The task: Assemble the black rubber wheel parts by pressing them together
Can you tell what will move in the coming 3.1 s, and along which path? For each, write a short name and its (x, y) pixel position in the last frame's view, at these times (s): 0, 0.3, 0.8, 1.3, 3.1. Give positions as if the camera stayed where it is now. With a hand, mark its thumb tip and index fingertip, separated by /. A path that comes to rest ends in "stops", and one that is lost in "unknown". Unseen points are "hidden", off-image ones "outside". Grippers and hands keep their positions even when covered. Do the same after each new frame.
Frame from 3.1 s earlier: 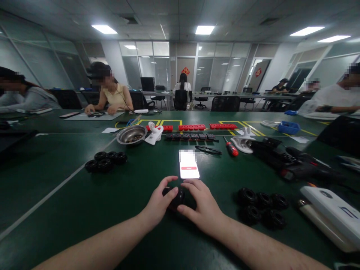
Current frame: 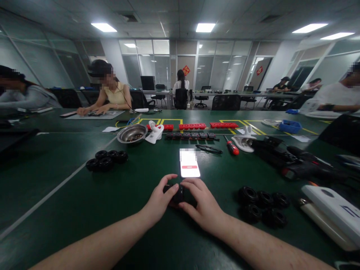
right hand: (183, 203)/(180, 187) (181, 204)/(182, 191) (181, 203)/(182, 190) (182, 203)/(181, 190) (211, 183)/(203, 190)

